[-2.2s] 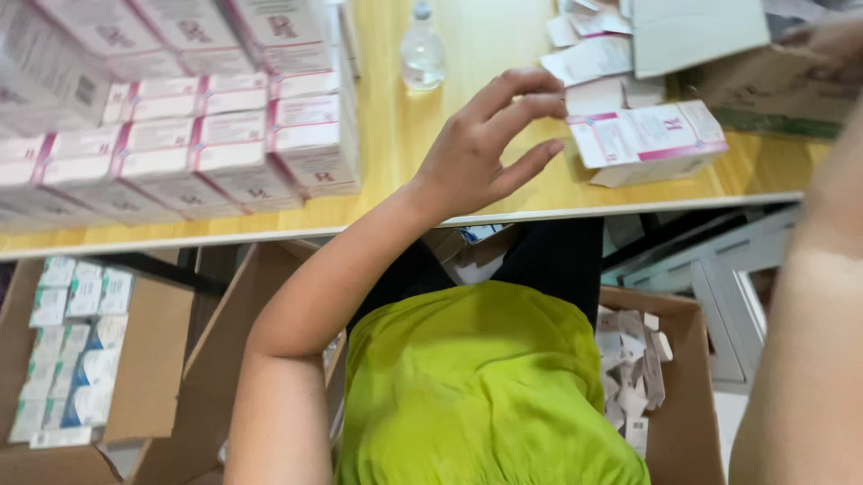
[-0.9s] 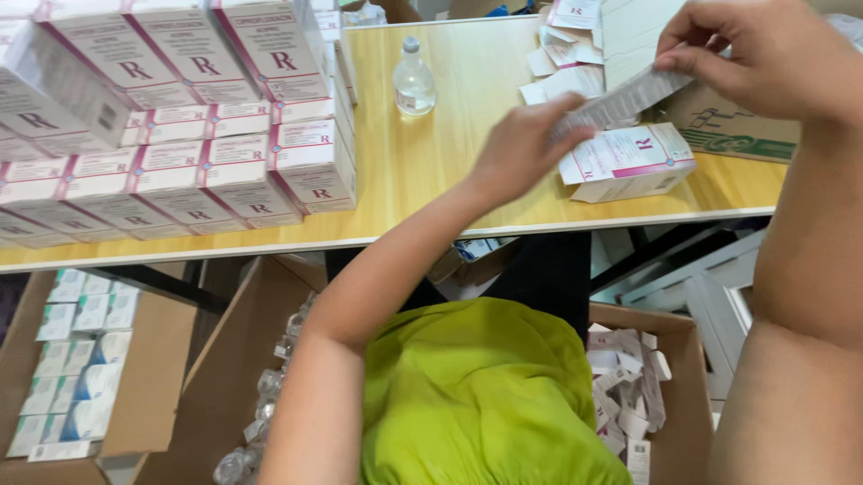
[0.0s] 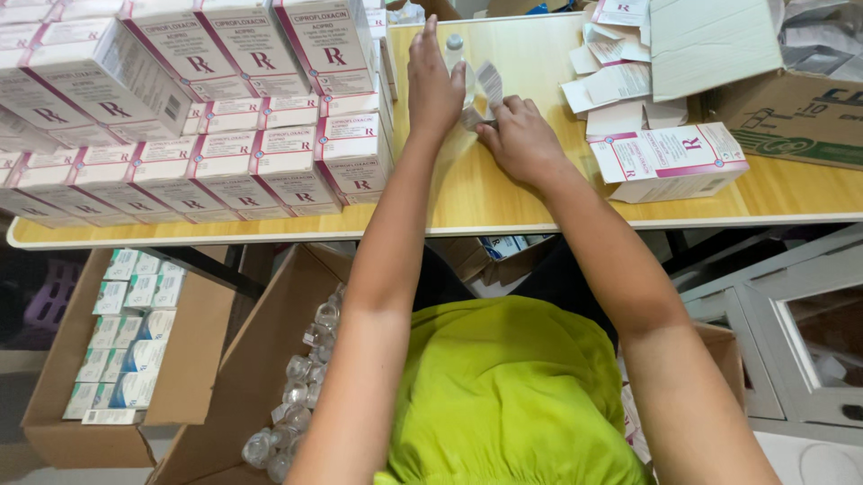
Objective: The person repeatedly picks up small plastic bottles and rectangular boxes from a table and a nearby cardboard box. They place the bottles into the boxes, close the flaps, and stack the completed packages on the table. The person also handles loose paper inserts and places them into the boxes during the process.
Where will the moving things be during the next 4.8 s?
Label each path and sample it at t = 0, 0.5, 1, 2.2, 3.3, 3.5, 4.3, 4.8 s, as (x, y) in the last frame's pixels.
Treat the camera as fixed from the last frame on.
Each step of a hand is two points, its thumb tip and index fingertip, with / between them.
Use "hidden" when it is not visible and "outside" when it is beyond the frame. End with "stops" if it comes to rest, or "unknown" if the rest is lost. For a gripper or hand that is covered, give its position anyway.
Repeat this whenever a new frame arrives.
white and pink Rx carton: (674, 162) (674, 162) (674, 162) (674, 162) (586, 171) (562, 177) (539, 191) (549, 192)
small clear plastic bottle: (460, 74) (484, 111) (486, 106) (592, 194) (709, 127) (653, 121) (577, 163) (576, 179)
folded paper leaflet: (485, 92) (480, 132) (486, 126) (542, 205) (652, 142) (597, 133) (548, 156) hidden
left hand: (460, 61)/(430, 18) (497, 103)/(475, 83) (500, 100)/(462, 92) (603, 170)/(622, 129) (571, 121)/(556, 123) (534, 127)/(527, 123) (523, 124)/(534, 110) (531, 133)/(545, 113)
right hand: (479, 130)/(493, 104) (475, 134)/(503, 82) (486, 138)/(517, 89) (566, 232)/(585, 170) (696, 174)/(671, 114) (616, 154)/(642, 95) (576, 197)/(578, 126) (573, 218)/(557, 164)

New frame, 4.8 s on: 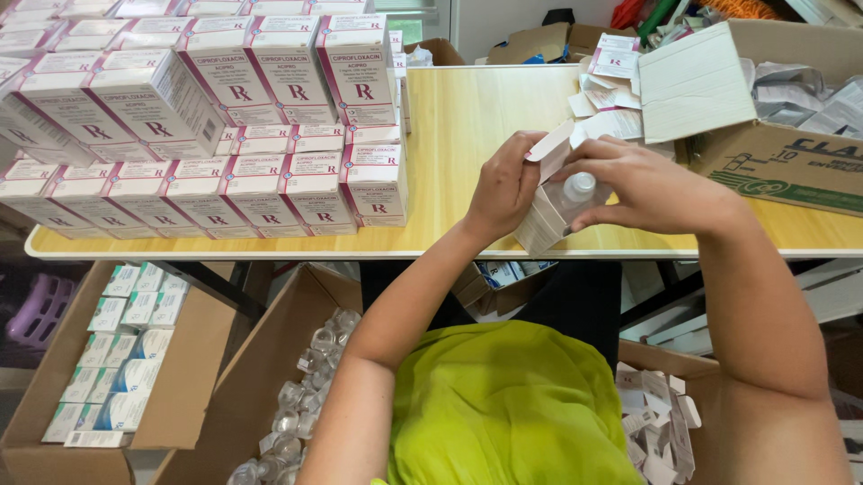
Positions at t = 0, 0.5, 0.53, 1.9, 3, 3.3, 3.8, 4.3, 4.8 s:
white and pink Rx carton: (549, 209) (557, 210) (555, 207) (520, 179) (525, 169) (526, 155) (510, 165) (515, 170) (519, 176)
small clear plastic bottle: (576, 195) (563, 211) (561, 208) hidden hidden hidden hidden hidden hidden
left hand: (532, 156)/(545, 138) (548, 184)/(543, 176) (545, 177)/(542, 168) (513, 219)/(508, 156) (516, 213)/(511, 148) (521, 193)/(509, 125) (512, 181)/(507, 136) (516, 186)/(512, 144) (519, 187)/(489, 147)
right hand: (571, 234)/(556, 184) (574, 230)/(577, 189) (573, 226)/(575, 184) (566, 203)/(525, 193) (561, 208)/(521, 206) (547, 185)/(521, 184) (530, 158)/(525, 142) (517, 84)/(508, 96) (516, 154)/(508, 145)

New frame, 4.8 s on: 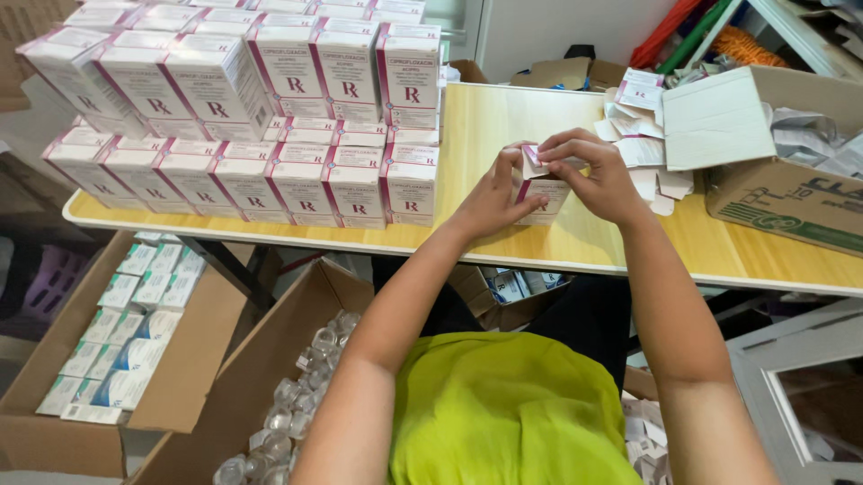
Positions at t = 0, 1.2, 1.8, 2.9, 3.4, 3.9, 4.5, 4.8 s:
white and pink Rx carton: (542, 189) (545, 171) (553, 175) (267, 94) hidden hidden hidden hidden
left hand: (546, 197)/(520, 157) (542, 208)/(533, 154) (545, 213)/(535, 155) (282, 133)/(226, 94) unknown
right hand: (548, 164)/(542, 155) (554, 196)/(546, 160) (562, 201)/(573, 141) (284, 117)/(279, 52) (328, 242)/(325, 213) (352, 406)/(327, 399) (438, 410)/(421, 392) (453, 375)/(440, 357)

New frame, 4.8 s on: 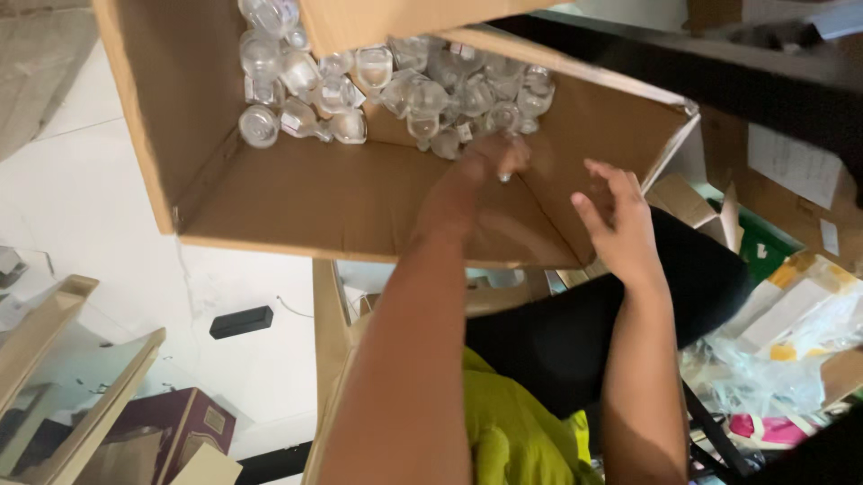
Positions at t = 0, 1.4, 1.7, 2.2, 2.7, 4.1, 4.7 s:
small clear plastic bottle: hidden (603, 178) (594, 188) (584, 187) (558, 171) (546, 171) (629, 220)
small clear plastic bottle: hidden hidden hidden (586, 236) (575, 225) (559, 222) (621, 287)
folded paper leaflet: hidden hidden hidden hidden hidden (465, 120) (522, 204)
left hand: (513, 168)/(521, 161) (457, 110)/(475, 70) (467, 105)/(475, 48) (557, 216)/(603, 150) (456, 82)/(464, 66) (451, 100)/(450, 97) (539, 196)/(536, 180)
right hand: (573, 198)/(587, 164) (602, 183)/(635, 186) (611, 178)/(631, 183) (584, 180)/(604, 166) (582, 172)/(596, 169) (559, 181)/(578, 169) (649, 249)/(674, 244)

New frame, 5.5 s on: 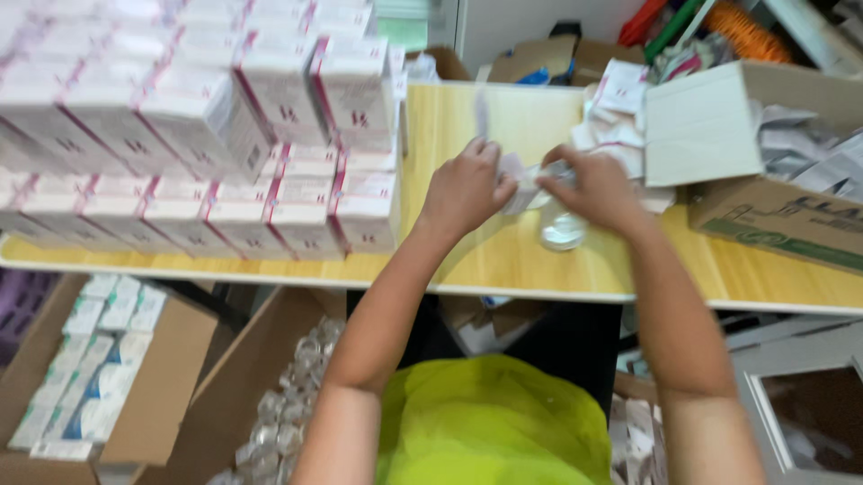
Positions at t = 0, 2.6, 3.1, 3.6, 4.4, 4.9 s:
small clear plastic bottle: (542, 182) (450, 135) stops
small clear plastic bottle: (562, 220) (498, 173) (511, 166) (515, 172) (501, 164) (499, 157)
folded paper leaflet: (496, 151) hidden (518, 132) (510, 132) (523, 118) (510, 156)
left hand: (510, 176)/(493, 163) (515, 194)/(492, 144) (532, 189)/(502, 135) (529, 199)/(514, 148) (521, 184)/(485, 118) (511, 180)/(489, 128)
right hand: (537, 180)/(548, 164) (730, 49)/(713, 43) (531, 124)/(519, 123) (515, 130)/(511, 119) (535, 131)/(537, 112) (514, 161)/(509, 147)

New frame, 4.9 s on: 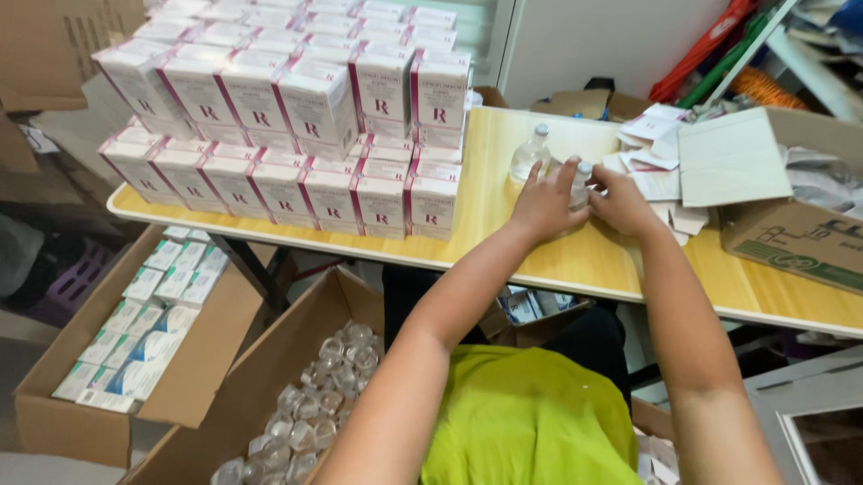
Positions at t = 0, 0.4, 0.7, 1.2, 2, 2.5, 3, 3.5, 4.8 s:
small clear plastic bottle: (577, 187) (586, 200) (600, 207) (587, 190) (600, 201) (597, 197) (595, 203) (598, 223) (767, 240)
folded paper leaflet: (588, 189) hidden hidden hidden (581, 216) (584, 223) (581, 221) (585, 240) (740, 252)
left hand: (587, 211)/(575, 158) (591, 229)/(594, 167) (601, 231)/(601, 174) (595, 213)/(571, 171) (571, 180)/(571, 174) (568, 224)/(583, 185) (570, 230)/(584, 193) (568, 225)/(593, 199) (560, 166)/(568, 159)
right hand: (590, 194)/(587, 179) (596, 202)/(589, 171) (610, 211)/(610, 194) (574, 232)/(607, 184) (572, 229)/(607, 193) (589, 228)/(611, 183) (582, 232)/(608, 188) (586, 252)/(609, 214) (570, 241)/(637, 178)

